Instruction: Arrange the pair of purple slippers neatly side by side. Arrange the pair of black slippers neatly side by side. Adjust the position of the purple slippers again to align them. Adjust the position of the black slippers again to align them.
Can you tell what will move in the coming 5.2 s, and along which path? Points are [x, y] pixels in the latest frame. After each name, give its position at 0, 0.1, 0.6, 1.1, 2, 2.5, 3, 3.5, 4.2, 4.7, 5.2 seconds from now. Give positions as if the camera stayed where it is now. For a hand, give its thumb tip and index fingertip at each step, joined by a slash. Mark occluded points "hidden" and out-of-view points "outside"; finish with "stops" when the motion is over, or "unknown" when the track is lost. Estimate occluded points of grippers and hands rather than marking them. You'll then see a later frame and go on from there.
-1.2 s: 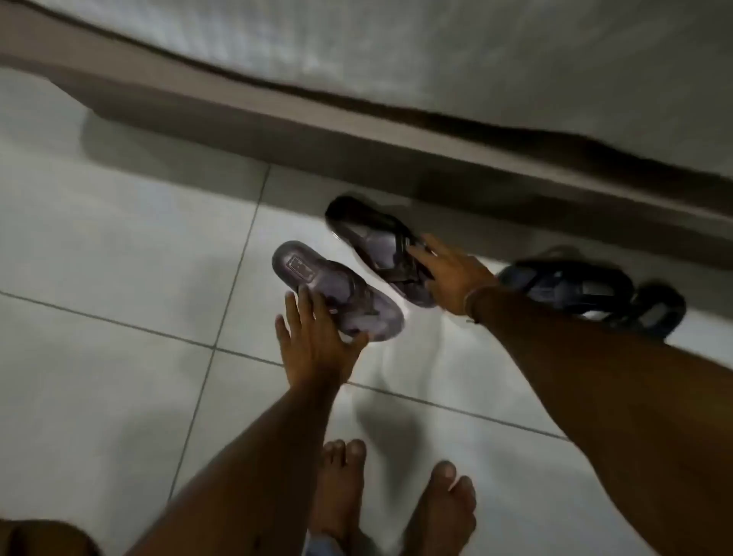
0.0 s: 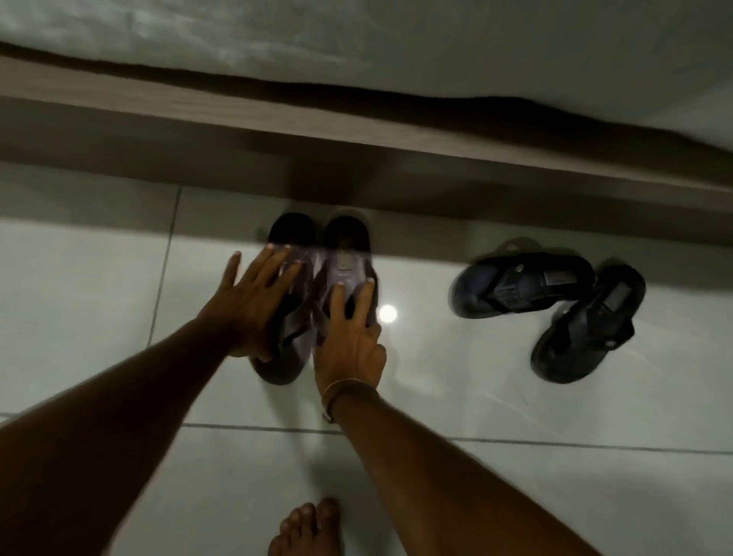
purple slipper: [286, 298] [287, 297] [284, 276] [284, 276] [284, 276] [283, 304] [283, 331] [281, 333] [285, 315] stops
purple slipper: [345, 292] [354, 282] [354, 282] [354, 282] [354, 282] [342, 299] [335, 337] [334, 339] [355, 317] stops
black slipper: [521, 285] [521, 285] [551, 285] [524, 297] [508, 297] [508, 297] [508, 297] [508, 297] [508, 297] [513, 298] [518, 349]
black slipper: [589, 324] [589, 324] [625, 323] [595, 302] [565, 302] [565, 302] [565, 302] [565, 302] [565, 302] [564, 307] [566, 355]
left hand: [287, 358]/[295, 256] [316, 367]/[316, 254] [525, 310]/[584, 281] [512, 343]/[535, 267] [386, 354]/[351, 266] unknown
right hand: [308, 337]/[342, 282] [332, 341]/[372, 283] [555, 341]/[636, 311] [549, 353]/[581, 279] [424, 377]/[434, 292] [338, 370]/[350, 282] [324, 413]/[344, 322] [326, 413]/[342, 322] [557, 376]/[604, 304] [574, 366]/[577, 285] [577, 417]/[582, 332]

